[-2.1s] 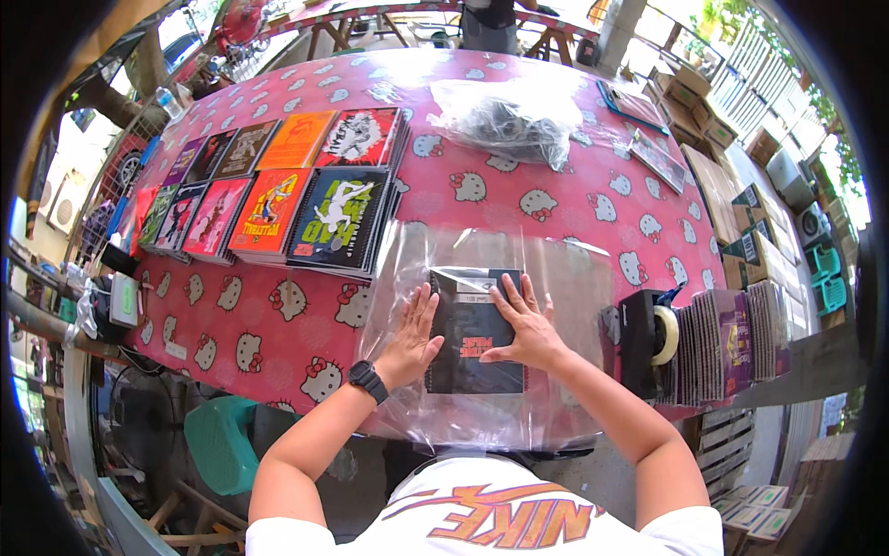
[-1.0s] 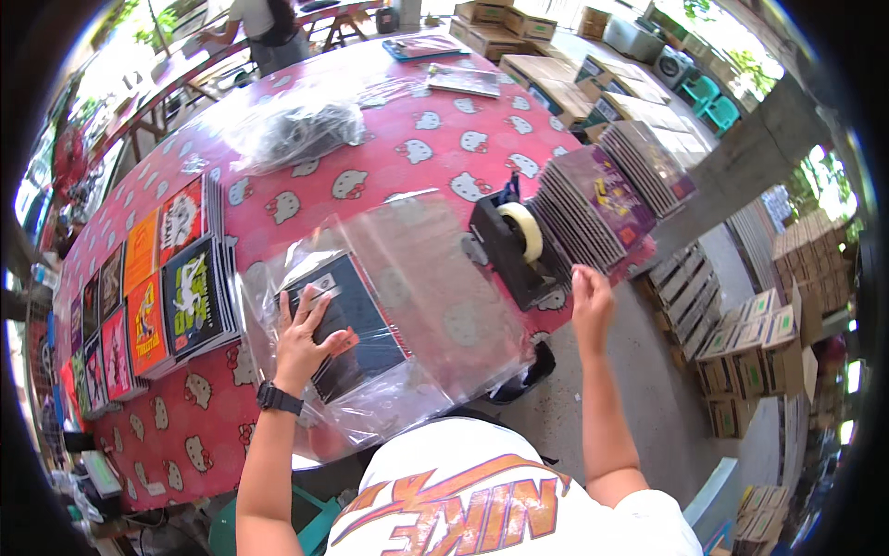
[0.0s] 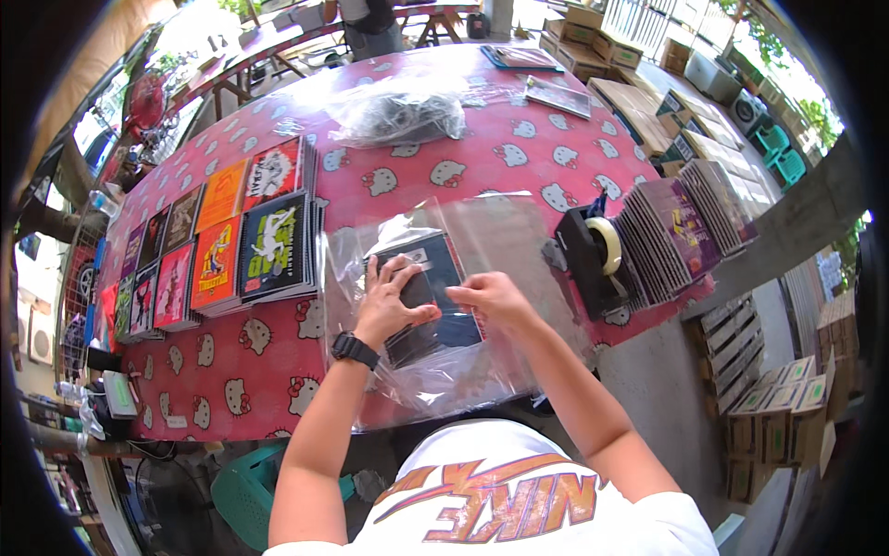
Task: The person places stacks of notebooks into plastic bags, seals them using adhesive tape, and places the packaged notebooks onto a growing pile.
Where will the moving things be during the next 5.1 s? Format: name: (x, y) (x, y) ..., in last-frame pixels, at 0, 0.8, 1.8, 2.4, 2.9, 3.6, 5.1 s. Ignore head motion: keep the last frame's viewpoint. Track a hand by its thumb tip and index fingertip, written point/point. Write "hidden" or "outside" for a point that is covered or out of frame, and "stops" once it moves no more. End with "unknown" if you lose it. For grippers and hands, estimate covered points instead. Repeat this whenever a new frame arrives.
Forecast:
left hand: (432, 310)/(417, 268) (367, 326)/(377, 311) (404, 318)/(393, 258) (379, 339)/(369, 331) (397, 210)/(414, 191) (341, 330)/(330, 297) (419, 355)/(429, 290)
right hand: (446, 292)/(454, 301) (475, 303)/(463, 289) (471, 307)/(470, 262) (470, 324)/(454, 293) (463, 334)/(439, 306) (471, 337)/(421, 306) (623, 282)/(630, 281)

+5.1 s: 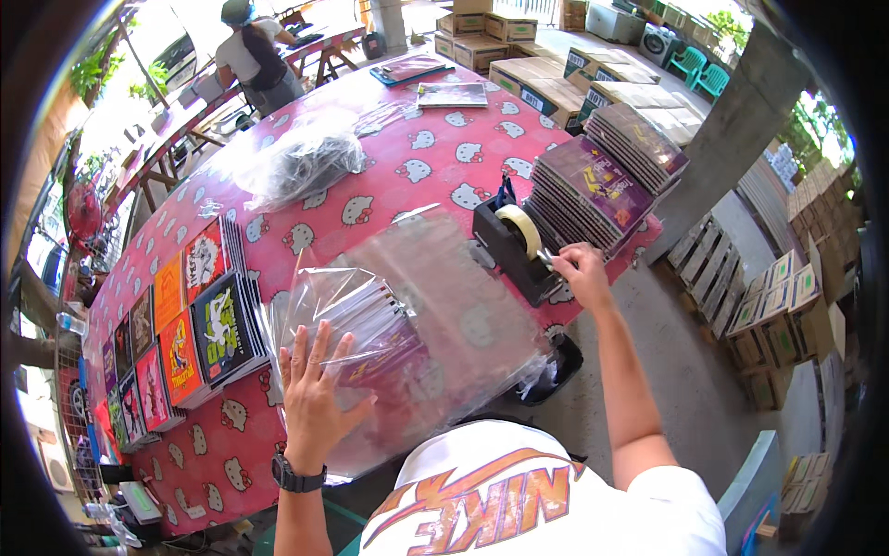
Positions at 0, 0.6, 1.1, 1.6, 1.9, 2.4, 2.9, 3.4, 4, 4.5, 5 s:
stack of notebooks in clear plastic wrap: (364, 338) (359, 344) (348, 353) (355, 346) (358, 352) (354, 353) (351, 359) (350, 358) (359, 358) (362, 357) (363, 351)
left hand: (365, 397)/(350, 336) (373, 397)/(356, 338) (344, 366)/(333, 339) (350, 356)/(304, 308) (355, 359)/(326, 317) (309, 340)/(298, 300) (325, 301)/(326, 293) (337, 350)/(322, 335) (336, 352)/(328, 341) (342, 362)/(338, 343) (329, 330)/(296, 310)
right hand: (556, 260)/(564, 256) (345, 306)/(362, 303) (365, 359)/(350, 346) (342, 279)/(328, 265) (389, 351)/(343, 314) (354, 320)/(342, 304) (360, 335)/(331, 275) (361, 330)/(352, 319) (370, 322)/(353, 310) (380, 334)/(362, 328) (342, 312)/(366, 307)

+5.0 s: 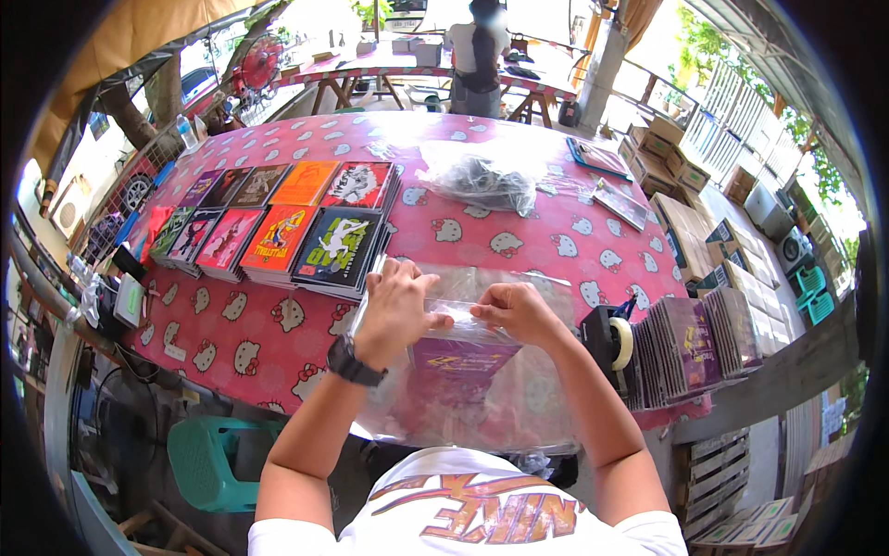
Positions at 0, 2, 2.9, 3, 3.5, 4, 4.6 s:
left hand: (447, 314)/(433, 280) (438, 303)/(440, 272) (444, 282)/(453, 270) (437, 299)/(447, 267) (439, 322)/(438, 313) (441, 297)/(428, 277) (480, 361)/(483, 312)
right hand: (472, 309)/(487, 319) (463, 289)/(475, 289) (470, 334)/(477, 292) (469, 337)/(475, 302) (461, 320)/(470, 310) (453, 305)/(476, 294) (466, 285)/(468, 291)

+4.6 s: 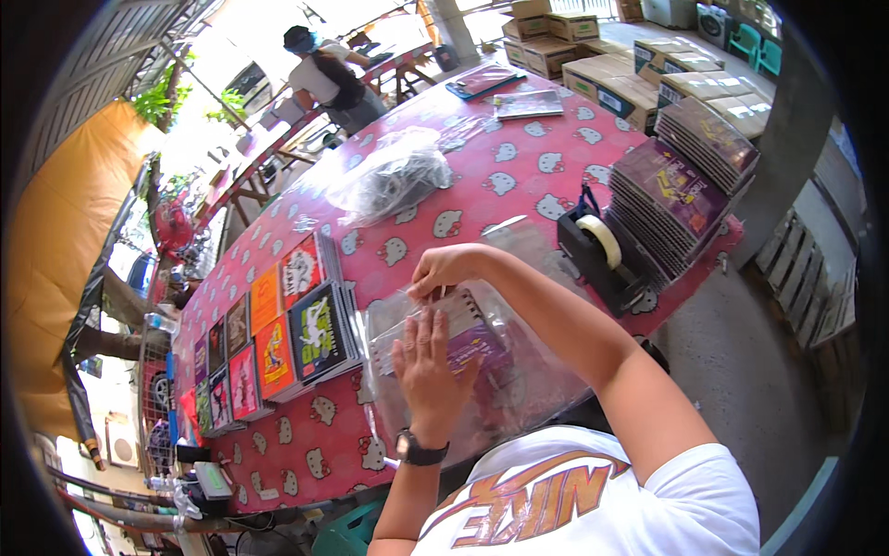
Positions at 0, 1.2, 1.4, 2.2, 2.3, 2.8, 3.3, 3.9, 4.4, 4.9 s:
stack of notebooks in clear plastic wrap: (456, 338) (443, 341) (451, 336) (459, 317) (446, 339) (448, 357) (446, 359) (455, 359) (450, 351) (450, 359)
left hand: (475, 355)/(443, 315) (486, 362)/(453, 310) (489, 351)/(461, 304) (420, 384)/(393, 322) (428, 371)/(395, 316) (421, 383)/(392, 335) (384, 310)/(375, 293) (445, 370)/(433, 365) (449, 415)/(423, 365) (459, 421)/(454, 356)
right hand: (420, 299)/(429, 300) (430, 264)/(451, 269) (432, 309)/(456, 299) (504, 299)/(491, 268) (483, 319)/(476, 288) (489, 363)/(475, 291) (462, 337)/(447, 321) (500, 346)/(485, 325) (512, 373)/(469, 365) (512, 381)/(467, 357)

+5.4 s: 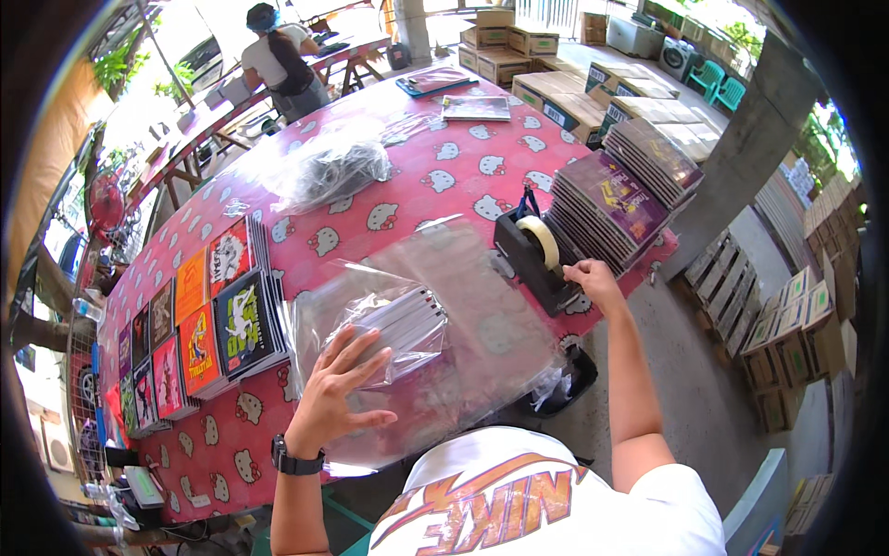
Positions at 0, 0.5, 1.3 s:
left hand: (393, 421)/(385, 356) (394, 416)/(389, 358) (355, 300)/(353, 301)
right hand: (566, 269)/(570, 273) (477, 300)/(487, 313) (381, 276)/(376, 250)

